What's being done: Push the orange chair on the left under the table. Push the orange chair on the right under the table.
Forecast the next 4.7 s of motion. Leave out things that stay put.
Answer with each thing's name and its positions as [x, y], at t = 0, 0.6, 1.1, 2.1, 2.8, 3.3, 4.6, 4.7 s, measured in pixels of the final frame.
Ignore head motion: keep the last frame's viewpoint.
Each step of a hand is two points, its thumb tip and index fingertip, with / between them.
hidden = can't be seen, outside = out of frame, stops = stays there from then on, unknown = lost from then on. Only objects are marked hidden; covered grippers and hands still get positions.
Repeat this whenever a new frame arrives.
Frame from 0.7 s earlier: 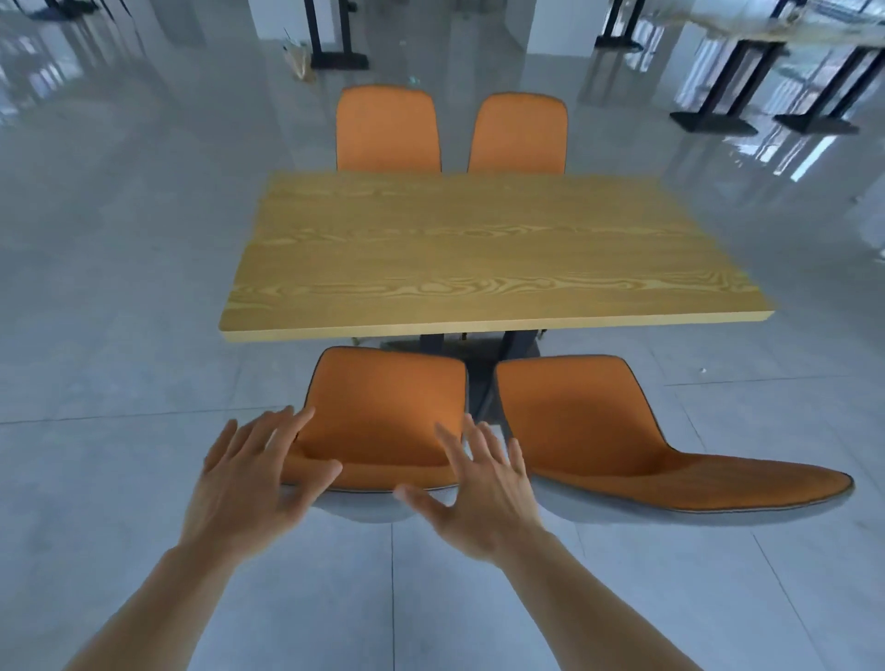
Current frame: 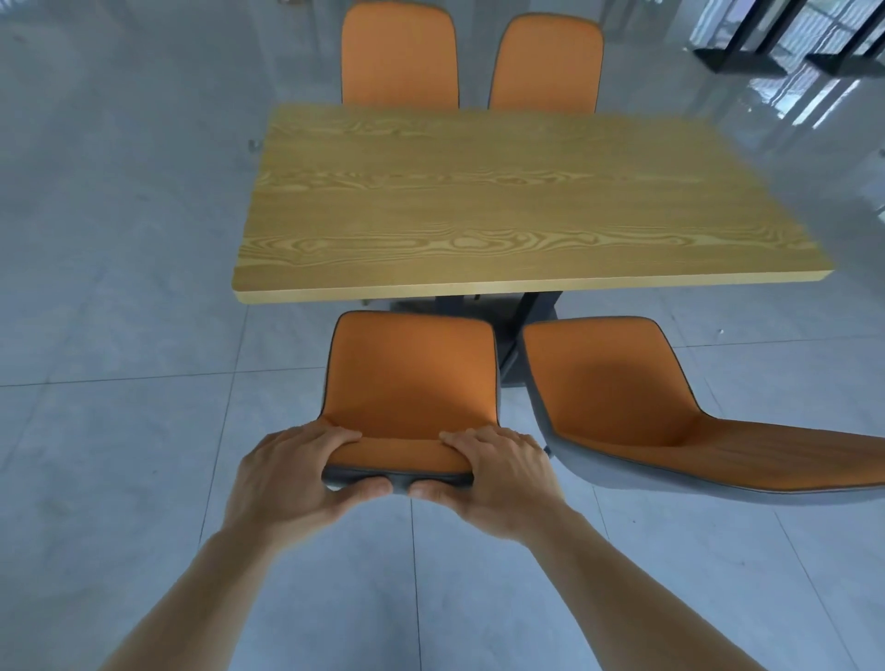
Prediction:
orange chair with grey back: [409, 404] [433, 422] [435, 417] [448, 418] [441, 419] [435, 411] [442, 417] [442, 417]
left hand: [388, 480]/[362, 435] [437, 510]/[397, 474] [440, 508]/[404, 472] [466, 511]/[422, 479] [460, 506]/[416, 469] [450, 491]/[404, 456] [788, 492]/[687, 415] [880, 495]/[765, 423]
right hand: [411, 486]/[441, 435] [462, 507]/[483, 466] [460, 506]/[493, 481] [495, 508]/[505, 464] [483, 509]/[500, 456] [472, 499]/[488, 449] [826, 504]/[775, 409] [878, 514]/[822, 426]

